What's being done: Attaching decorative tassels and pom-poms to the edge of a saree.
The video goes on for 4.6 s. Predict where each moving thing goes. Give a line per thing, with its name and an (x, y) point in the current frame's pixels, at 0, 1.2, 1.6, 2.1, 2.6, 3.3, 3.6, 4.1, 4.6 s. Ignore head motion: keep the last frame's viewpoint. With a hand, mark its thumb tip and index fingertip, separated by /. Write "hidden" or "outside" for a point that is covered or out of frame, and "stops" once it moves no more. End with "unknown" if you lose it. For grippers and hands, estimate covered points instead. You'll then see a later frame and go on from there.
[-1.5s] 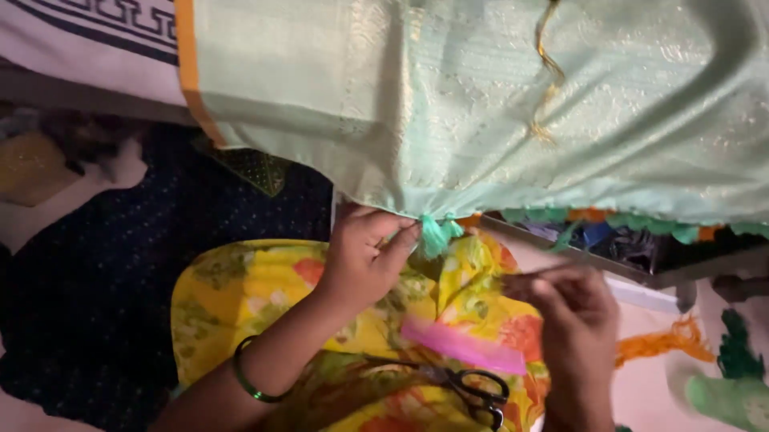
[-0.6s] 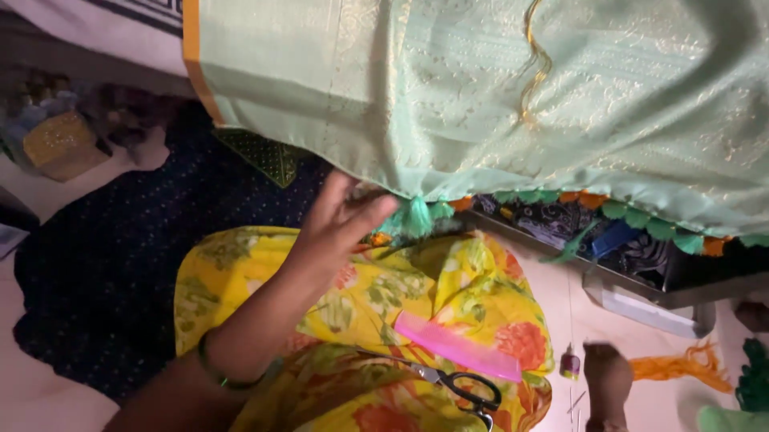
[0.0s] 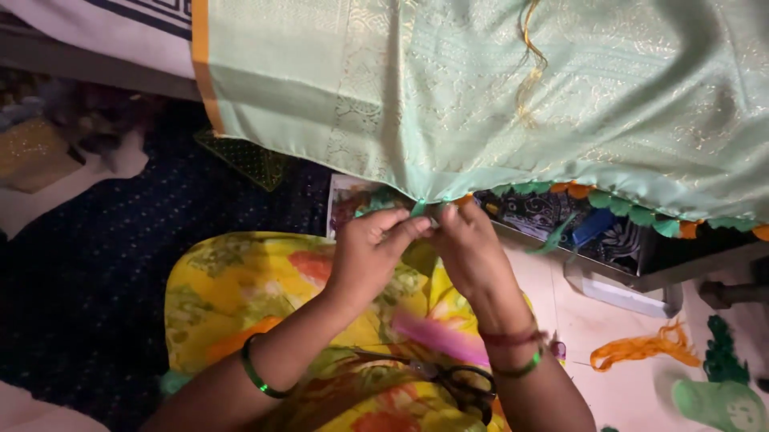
pink plastic comb: (448, 341) (504, 273) (511, 260) (496, 250) (503, 259) (557, 294) (580, 273) (554, 267) (448, 321)
mint green thread tassel: (423, 214) (423, 232) (418, 226) (413, 223) (417, 227) (420, 245) (420, 238) (420, 237) (417, 231)
left hand: (423, 224)/(424, 224) (437, 209)/(422, 225) (431, 207)/(427, 223) (424, 209)/(419, 219) (429, 211)/(418, 224) (427, 219)/(406, 229) (427, 216)/(429, 216) (433, 214)/(413, 232) (426, 208)/(417, 226)
right hand: (448, 210)/(432, 197) (497, 276)/(480, 261) (473, 292)/(462, 266) (483, 252)/(465, 229) (497, 268)/(461, 241) (552, 282)/(560, 283) (539, 257)/(559, 258) (539, 266)/(557, 237) (426, 348)/(402, 321)

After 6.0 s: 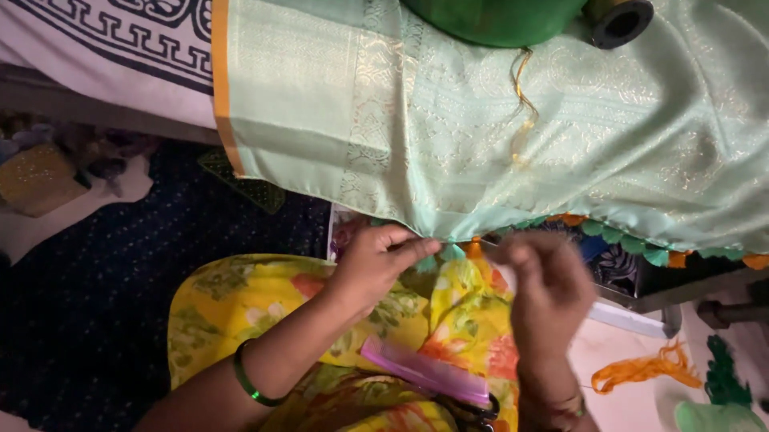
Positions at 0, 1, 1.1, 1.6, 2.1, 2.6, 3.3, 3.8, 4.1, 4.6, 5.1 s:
mint green thread tassel: (428, 257) (428, 259) (426, 260) (430, 263) (434, 267) (431, 266) (429, 262) (432, 276) hidden hidden hidden
short gold thread: hidden hidden hidden (527, 189) hidden hidden hidden hidden hidden hidden (450, 244)
left hand: (435, 247)/(438, 246) (435, 252)/(439, 246) (433, 251)/(438, 244) (430, 250)/(434, 244) (429, 250)/(439, 257) (429, 248)/(435, 258) (430, 244)/(437, 252) (443, 267)/(438, 270) (430, 254)/(435, 247) (419, 248)/(422, 231) (432, 247)/(433, 243)
right hand: (511, 244)/(508, 243) (544, 193)/(525, 192) (557, 185)/(523, 190) (533, 214)/(520, 205) (461, 326)/(453, 317) (516, 309)/(515, 302) (485, 330)/(484, 291) (472, 256)/(459, 241) (433, 250)/(405, 236) (436, 216)/(424, 208) (472, 265)/(462, 254)

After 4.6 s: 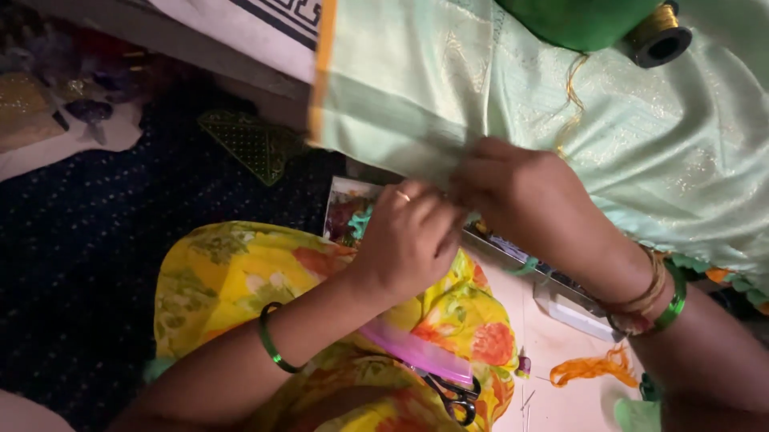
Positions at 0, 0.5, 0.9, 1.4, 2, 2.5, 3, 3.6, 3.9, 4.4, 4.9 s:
short gold thread: hidden (476, 227) hidden hidden hidden hidden (434, 225) (448, 216) hidden hidden hidden
left hand: (452, 226)/(459, 209) (456, 228)/(456, 225) (451, 224)/(449, 224) (444, 228)/(448, 225) (440, 222)/(448, 215) (445, 226)/(441, 223) (436, 199)/(431, 214) (434, 199)/(437, 200) (442, 211)/(441, 206) (452, 230)/(445, 225) (456, 237)/(453, 230)
right hand: (475, 197)/(466, 187) (498, 249)/(491, 236) (469, 206)/(456, 191) (473, 239)/(474, 221) (465, 211)/(448, 193) (464, 222)/(465, 220) (463, 219)/(465, 224) (461, 220)/(462, 226) (461, 222)/(463, 229) (461, 222)/(466, 224) (485, 233)/(480, 220)

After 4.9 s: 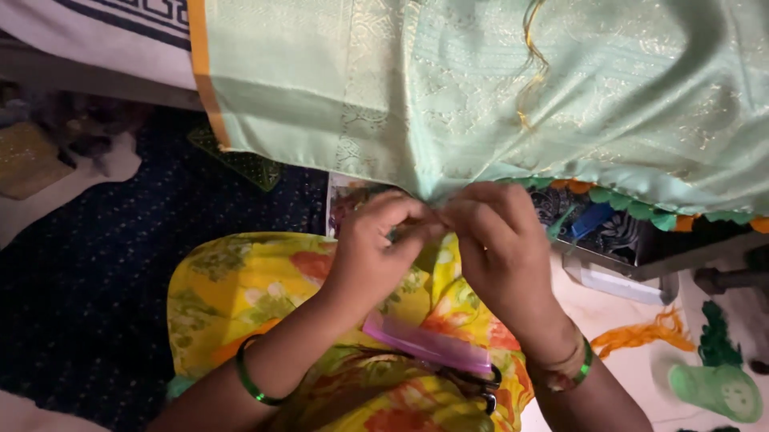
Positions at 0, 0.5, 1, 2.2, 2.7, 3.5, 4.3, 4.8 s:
mint green thread tassel: hidden hidden hidden (426, 230) (432, 223) hidden (442, 225) (424, 245)
short gold thread: hidden hidden hidden hidden hidden hidden (462, 236) (436, 226)
left hand: (435, 229)/(430, 222) (419, 224)/(416, 218) (427, 243)/(425, 238) (412, 214)/(406, 215) (425, 224)/(420, 224) (405, 218)/(396, 215) (439, 232)/(433, 226) (410, 215)/(404, 218)
right hand: (461, 222)/(451, 209) (443, 224)/(432, 206) (456, 225)/(455, 218) (464, 238)/(442, 222) (455, 237)/(449, 223) (428, 225)/(419, 209) (472, 233)/(476, 218) (463, 228)/(471, 228)

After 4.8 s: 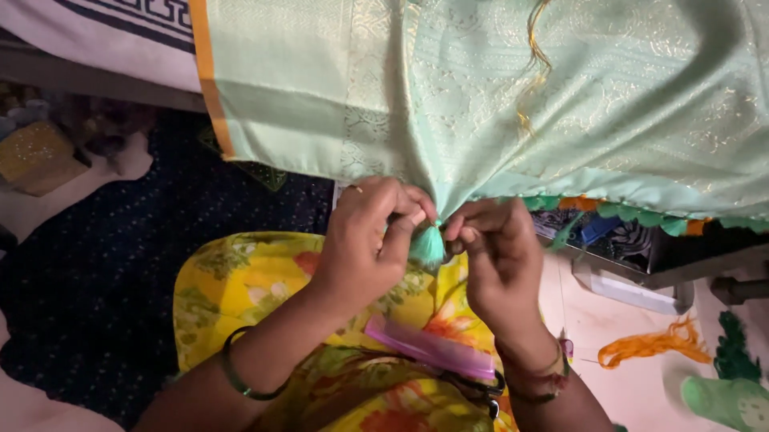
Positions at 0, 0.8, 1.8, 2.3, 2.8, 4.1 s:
black-handled scissors: (445, 376) (433, 378) (510, 409) (497, 300) (529, 286) (524, 254)
mint green thread tassel: (428, 244) (443, 237) (432, 208) (436, 208) (433, 203) (439, 195)
short gold thread: (440, 224) (440, 229) (430, 217) (426, 210) hidden hidden
left hand: (414, 212)/(408, 215) (419, 244)/(414, 244) (418, 206)/(411, 207) (413, 211)/(404, 217) (438, 192)/(444, 193) (419, 214)/(424, 206)
right hand: (467, 227)/(475, 227) (477, 388)/(475, 373) (534, 413)/(527, 421) (529, 377)/(527, 359) (553, 367)/(570, 343) (527, 306)/(559, 279)

